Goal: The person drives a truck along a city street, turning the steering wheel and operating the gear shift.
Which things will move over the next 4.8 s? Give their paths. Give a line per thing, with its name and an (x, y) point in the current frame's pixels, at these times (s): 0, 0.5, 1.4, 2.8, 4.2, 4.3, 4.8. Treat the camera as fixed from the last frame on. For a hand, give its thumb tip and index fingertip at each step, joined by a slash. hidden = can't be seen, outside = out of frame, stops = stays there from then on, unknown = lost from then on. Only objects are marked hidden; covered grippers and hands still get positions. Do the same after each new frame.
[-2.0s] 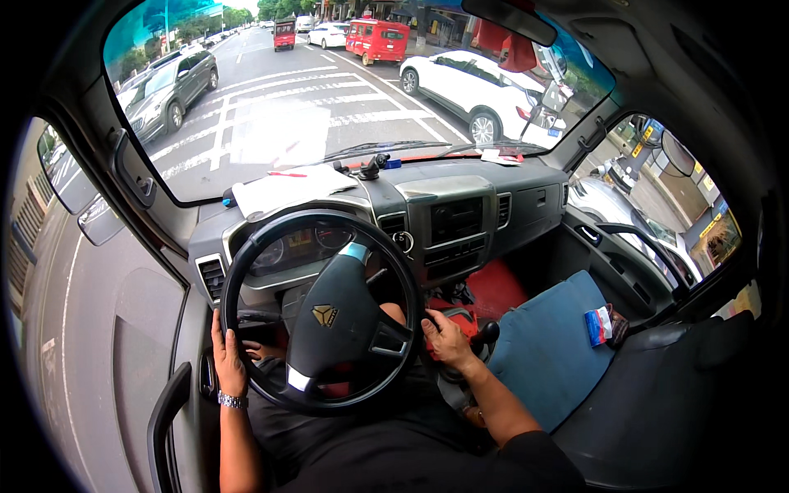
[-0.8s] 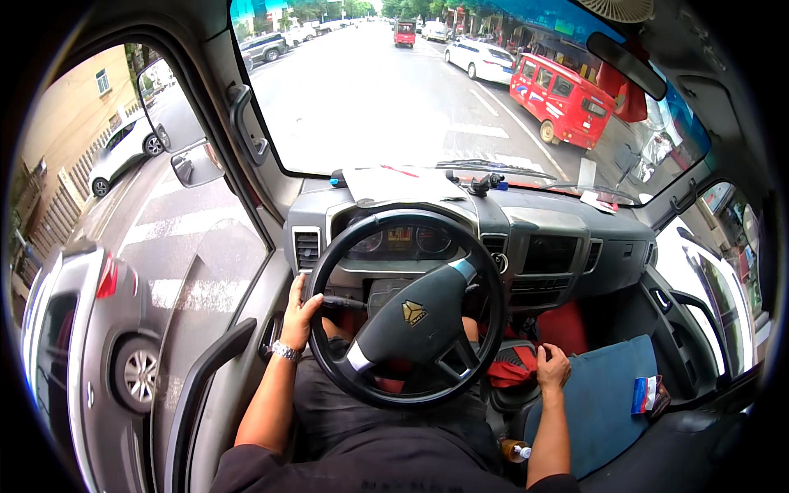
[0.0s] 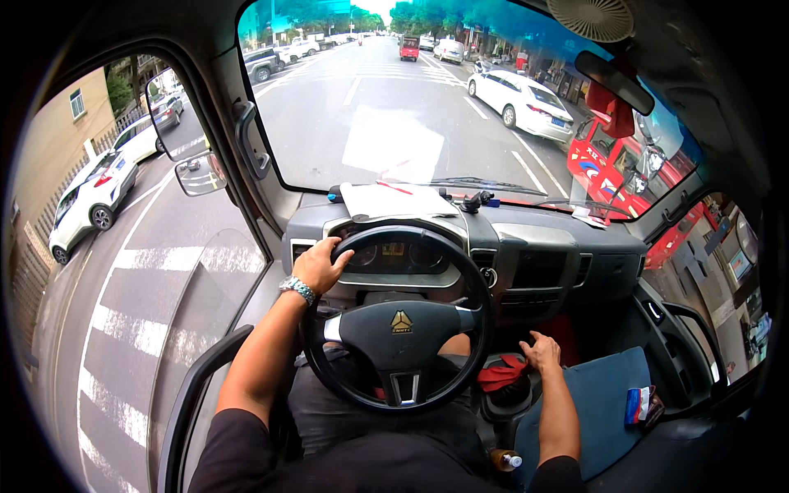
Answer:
left hand: (350, 253)/(338, 242) (360, 231)/(349, 228) (358, 236)/(345, 241) (332, 269)/(323, 268) (341, 243)/(333, 250) (346, 243)/(337, 251) (349, 241)/(339, 250)

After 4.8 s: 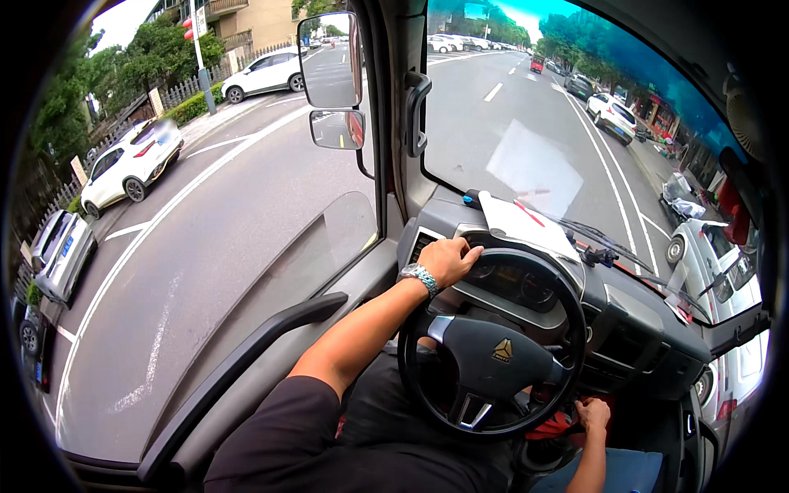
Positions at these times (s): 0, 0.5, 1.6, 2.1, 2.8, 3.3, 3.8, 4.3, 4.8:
left hand: (481, 249)/(465, 253) (475, 246)/(459, 251) (490, 242)/(470, 246) (495, 241)/(475, 246) (496, 240)/(479, 245) (495, 238)/(479, 243) (490, 238)/(477, 243) (486, 238)/(472, 244) (464, 245)/(451, 254)

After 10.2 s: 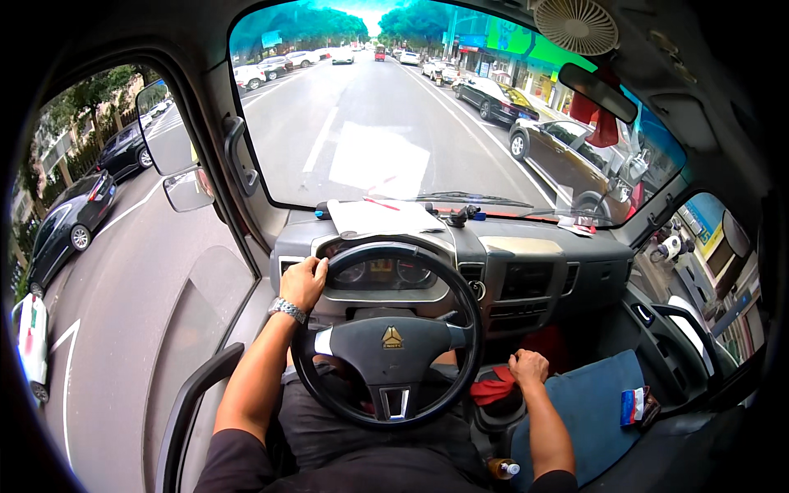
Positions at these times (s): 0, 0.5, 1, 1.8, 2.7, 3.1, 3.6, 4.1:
left hand: (325, 260)/(318, 267) (341, 248)/(331, 255) (339, 246)/(330, 256) (322, 265)/(315, 278) (316, 278)/(311, 289) (314, 286)/(307, 294) (321, 264)/(312, 277) (325, 257)/(314, 269)

